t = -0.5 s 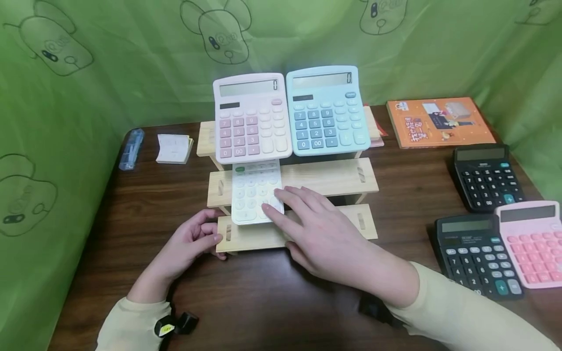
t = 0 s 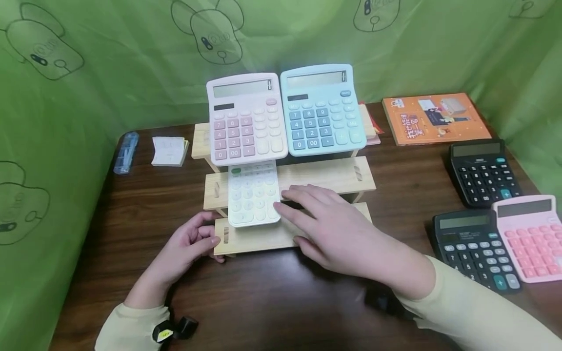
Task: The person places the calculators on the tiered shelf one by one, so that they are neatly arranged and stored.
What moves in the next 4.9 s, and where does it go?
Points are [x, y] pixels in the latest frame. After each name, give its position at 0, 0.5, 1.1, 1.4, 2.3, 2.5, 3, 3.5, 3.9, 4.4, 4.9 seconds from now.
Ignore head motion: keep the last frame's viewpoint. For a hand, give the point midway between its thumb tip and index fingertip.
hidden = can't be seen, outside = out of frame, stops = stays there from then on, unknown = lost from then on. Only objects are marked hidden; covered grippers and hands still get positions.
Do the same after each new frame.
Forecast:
black calculator with grey keys: [474, 252] [474, 252] [473, 252] [472, 252] [475, 251] [467, 248] [456, 229] [402, 209] [380, 203] [370, 198] [367, 198]
right hand: [285, 225] [329, 228] [420, 207] [453, 219] [424, 236] [416, 236] [410, 208] [362, 209] [348, 209] [342, 210] [339, 204]

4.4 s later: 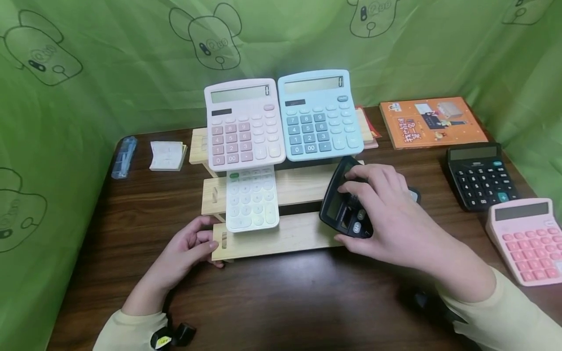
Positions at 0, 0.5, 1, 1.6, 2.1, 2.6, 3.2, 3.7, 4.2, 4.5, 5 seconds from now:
black calculator with grey keys: [367, 203] [364, 203] [343, 203] [334, 201] [329, 198] [325, 194] [322, 188] stops
right hand: [340, 214] [336, 208] [332, 218] [341, 221] [333, 219] [327, 213] [329, 207] unknown

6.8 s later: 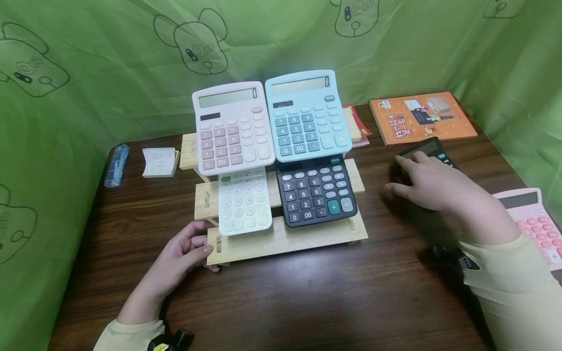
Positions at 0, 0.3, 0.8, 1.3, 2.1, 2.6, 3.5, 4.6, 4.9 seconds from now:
black calculator with black keys: [435, 171] [422, 175] [420, 172] [411, 173] [397, 200] [391, 224] [365, 257] [298, 250] [287, 245]
right hand: [391, 169] [397, 156] [402, 164] [403, 171] [382, 199] [379, 230] [351, 265] [312, 264] [302, 265]

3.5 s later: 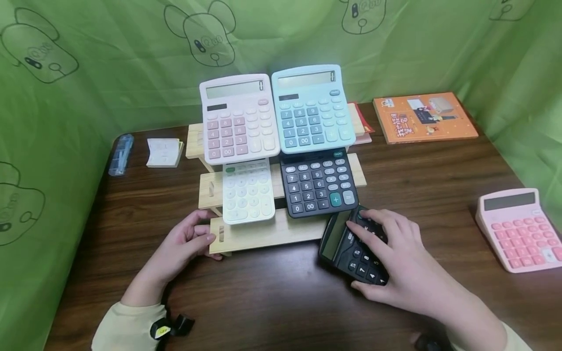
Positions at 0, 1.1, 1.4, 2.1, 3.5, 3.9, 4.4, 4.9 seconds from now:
black calculator with black keys: [365, 249] [300, 242] [289, 237] [270, 234] [253, 233] stops
right hand: [351, 257] [313, 255] [303, 256] [282, 262] [271, 258] [271, 256] [292, 276] [355, 255]

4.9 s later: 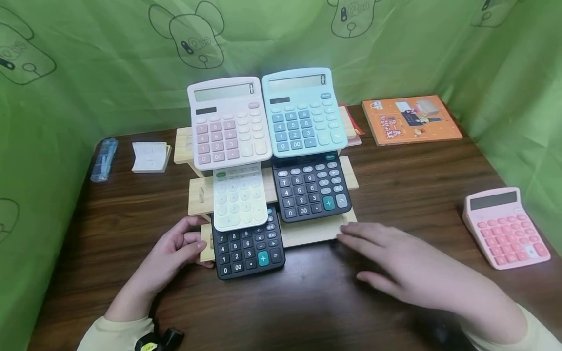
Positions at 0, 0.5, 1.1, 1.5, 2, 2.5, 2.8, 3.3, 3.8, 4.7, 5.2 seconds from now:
bright pink calculator: [506, 228] [506, 228] [505, 229] [494, 224] [469, 217] [420, 221] [396, 233] [375, 244] [373, 250] [349, 250] [336, 249]
right hand: [349, 258] [428, 206] [488, 207] [478, 211] [453, 208] [403, 223] [377, 238] [356, 251] [357, 258] [334, 259] [338, 264]

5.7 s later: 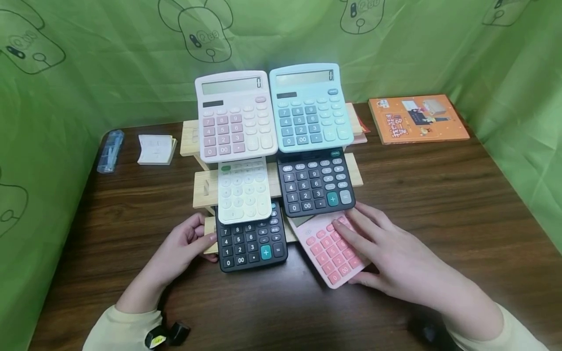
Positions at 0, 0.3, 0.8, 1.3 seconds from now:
bright pink calculator: [332, 243] [326, 239] [322, 232] [317, 224]
right hand: [340, 254] [331, 251] [325, 245] [324, 241]

